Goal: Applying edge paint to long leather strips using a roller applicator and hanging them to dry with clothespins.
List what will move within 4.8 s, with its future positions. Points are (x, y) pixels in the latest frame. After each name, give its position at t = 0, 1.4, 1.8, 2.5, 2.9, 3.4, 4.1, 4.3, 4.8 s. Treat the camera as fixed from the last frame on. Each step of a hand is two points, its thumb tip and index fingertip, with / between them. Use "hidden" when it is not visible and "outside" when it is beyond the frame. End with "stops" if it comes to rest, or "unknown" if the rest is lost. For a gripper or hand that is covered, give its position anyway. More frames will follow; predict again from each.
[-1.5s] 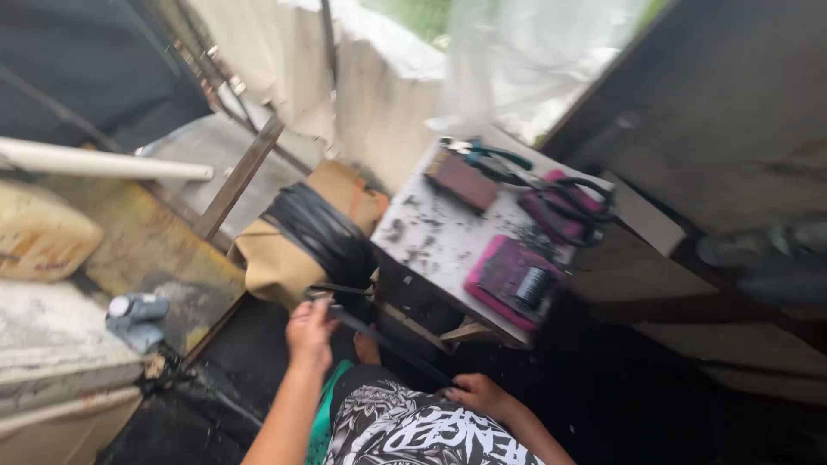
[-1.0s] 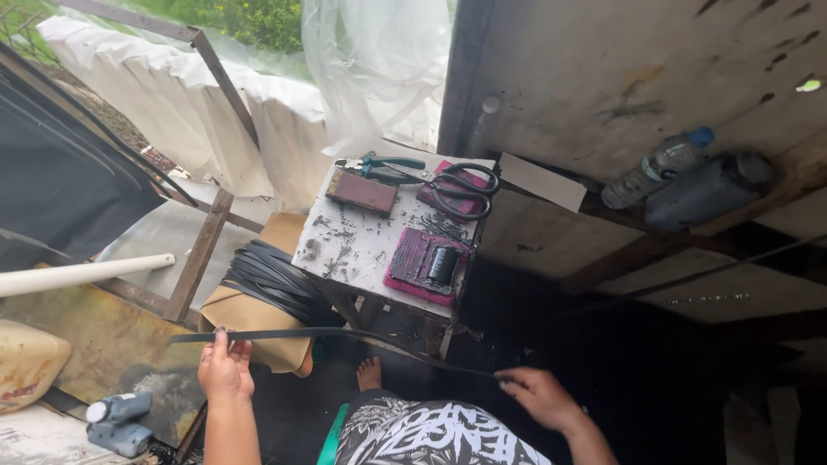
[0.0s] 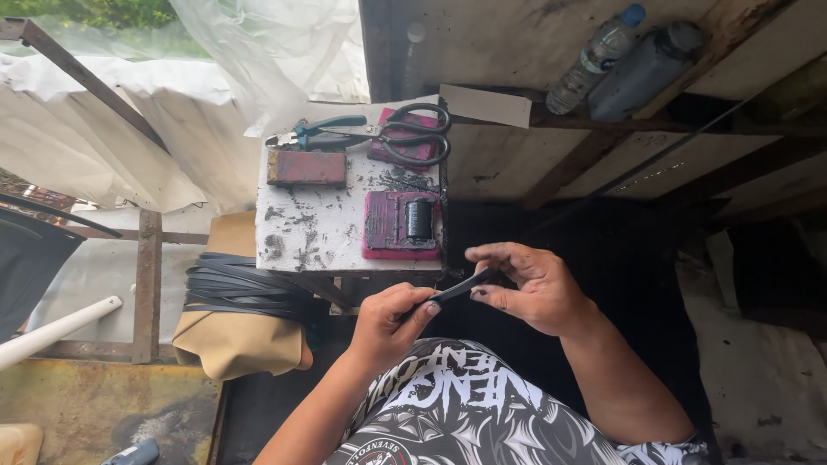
long black leather strip: (455, 289) (316, 218) (315, 219) (367, 222) (417, 225) (453, 226) (430, 215) (359, 213) (336, 223)
left hand: (434, 300)/(441, 295) (227, 221)/(224, 216) (229, 221)/(227, 219) (291, 223)/(294, 219) (332, 222)/(337, 219) (379, 221)/(385, 221) (351, 201)/(347, 206) (274, 201)/(267, 205) (243, 225)/(244, 219)
right hand: (476, 296)/(470, 259) (423, 217)/(409, 220) (413, 218)/(405, 222) (476, 220)/(466, 224) (520, 227)/(509, 230) (567, 230)/(558, 228) (530, 232)/(524, 227) (461, 226)/(450, 224) (430, 221)/(421, 225)

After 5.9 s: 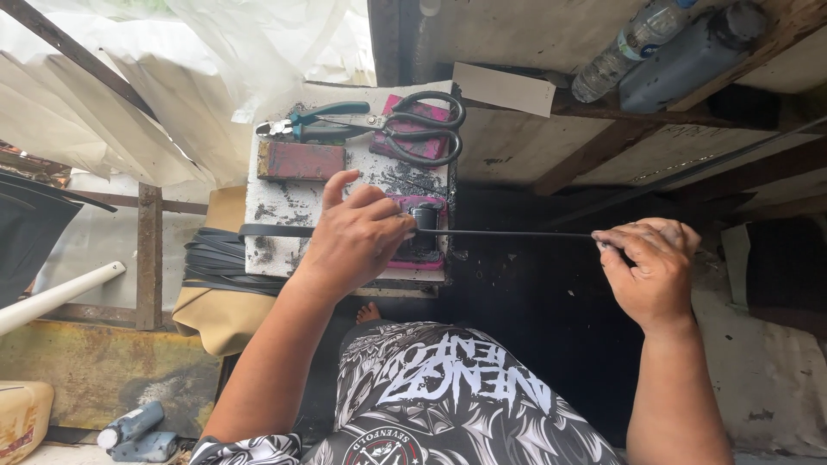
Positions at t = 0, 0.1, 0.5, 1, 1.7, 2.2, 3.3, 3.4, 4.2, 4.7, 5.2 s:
long black leather strip: (485, 232) (488, 232) (462, 240) (386, 222) (397, 228) (468, 231) (435, 231) (408, 227) (389, 228) (466, 234) (492, 238)
left hand: (406, 222)/(404, 232) (414, 222)/(407, 233) (431, 238)/(435, 233) (334, 224)/(340, 212) (333, 223)/(337, 223) (404, 228)/(404, 226) (399, 230)/(409, 216) (358, 228)/(362, 214) (320, 223)/(324, 223) (393, 230)/(396, 229) (423, 230)/(423, 227)
right hand: (602, 241)/(598, 238) (606, 240)/(603, 237) (507, 246)/(495, 239) (461, 222)/(446, 223) (477, 229)/(457, 231) (550, 237)/(529, 236) (484, 232)/(467, 227) (475, 227)/(460, 225) (469, 229)/(449, 231) (547, 241)/(528, 240) (567, 244)/(551, 238)

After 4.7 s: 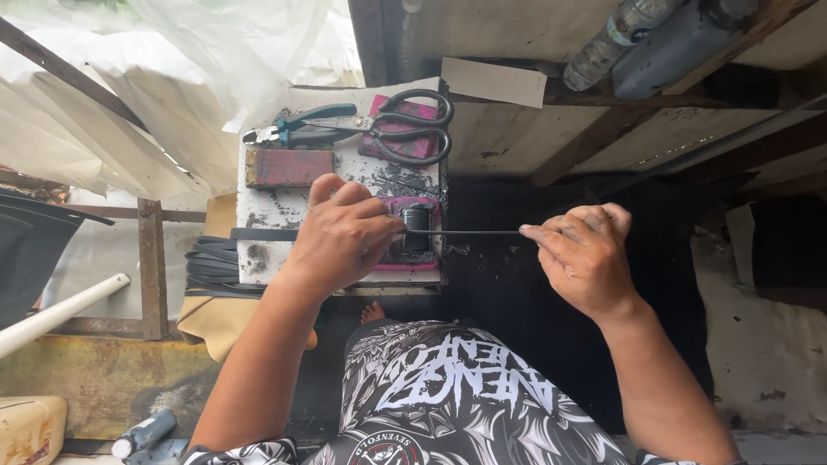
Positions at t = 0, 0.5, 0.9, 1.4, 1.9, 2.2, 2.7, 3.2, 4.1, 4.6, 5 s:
long black leather strip: (465, 232) (491, 236) (474, 241) (379, 224) (390, 227) (448, 227) (489, 230) (472, 231) (383, 226) (455, 226) (477, 228)
left hand: (391, 232)/(394, 231) (421, 231)/(421, 229) (440, 230)/(439, 226) (303, 228)/(308, 218) (320, 224)/(319, 226) (368, 224)/(369, 226) (412, 229)/(414, 227) (420, 224)/(416, 218) (321, 226)/(324, 228) (395, 231)/(396, 228) (413, 231)/(414, 226)
right hand: (547, 235)/(528, 235) (568, 237)/(552, 232) (514, 238)/(489, 231) (460, 223)/(440, 221) (466, 227)/(446, 226) (521, 228)/(498, 228) (559, 232)/(542, 230) (525, 224)/(500, 222) (447, 226)/(423, 223) (523, 224)/(499, 225) (538, 227)/(523, 225)

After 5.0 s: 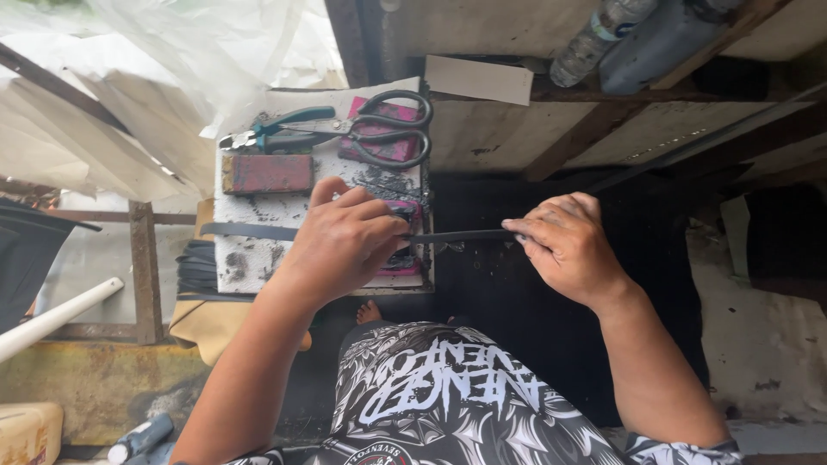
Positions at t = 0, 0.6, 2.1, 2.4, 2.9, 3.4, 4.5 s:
long black leather strip: (463, 235) (459, 244) (431, 239) (463, 238) (475, 237) (459, 242) (377, 237)
left hand: (398, 239)/(398, 234) (415, 236)/(417, 230) (350, 238)/(353, 241) (383, 240)/(386, 239) (393, 237)/(394, 236) (400, 230)/(403, 225) (297, 237)/(300, 237)
right hand: (525, 232)/(509, 230) (499, 235)/(477, 232) (509, 238)/(486, 239) (541, 237)/(520, 238) (543, 232)/(527, 228) (517, 234)/(492, 232) (458, 232)/(441, 234)

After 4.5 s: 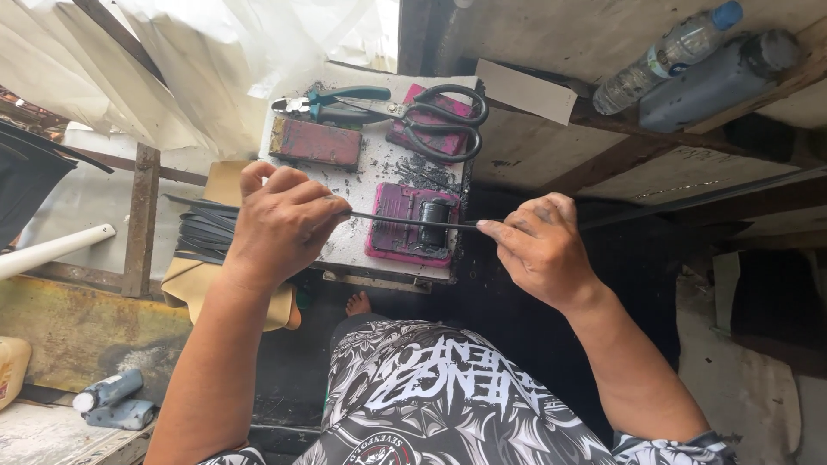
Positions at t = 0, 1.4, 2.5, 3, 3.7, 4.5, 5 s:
long black leather strip: (420, 222) (527, 245) (404, 216) (466, 229) (484, 231) (550, 250) (602, 263)
left hand: (340, 208)/(345, 208) (462, 224)/(465, 217) (313, 201)/(320, 198) (374, 211)/(374, 211) (365, 211)/(370, 213) (421, 219)/(421, 226) (461, 230)/(463, 234)
right hand: (499, 232)/(482, 230) (583, 246)/(559, 243) (488, 227)/(469, 227) (547, 244)/(525, 242) (571, 246)/(552, 247) (626, 269)/(607, 263) (672, 296)/(665, 279)

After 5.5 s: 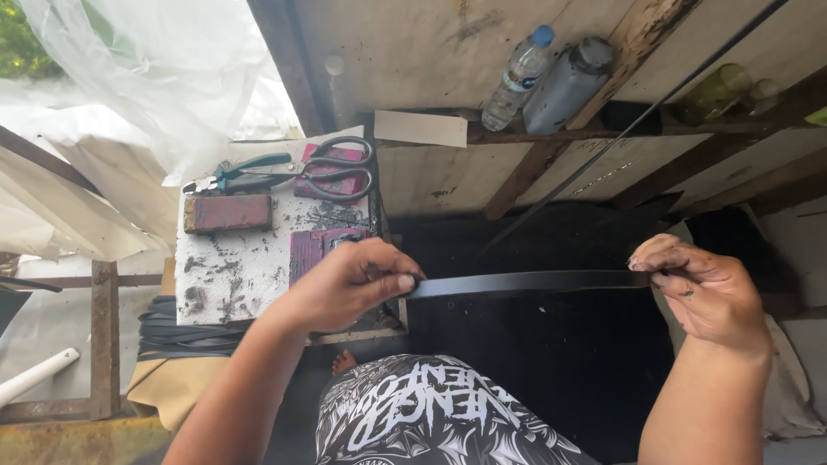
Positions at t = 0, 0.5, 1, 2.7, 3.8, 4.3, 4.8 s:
long black leather strip: (569, 279) (535, 214) (521, 210) (558, 324) outside outside outside
left hand: (413, 281)/(420, 285) (431, 295)/(434, 304) (415, 297)/(417, 309) (493, 257)/(497, 265) unknown
right hand: (661, 282)/(652, 266) (596, 261)/(589, 247) (576, 251)/(566, 236) (605, 361)/(586, 348) outside outside outside

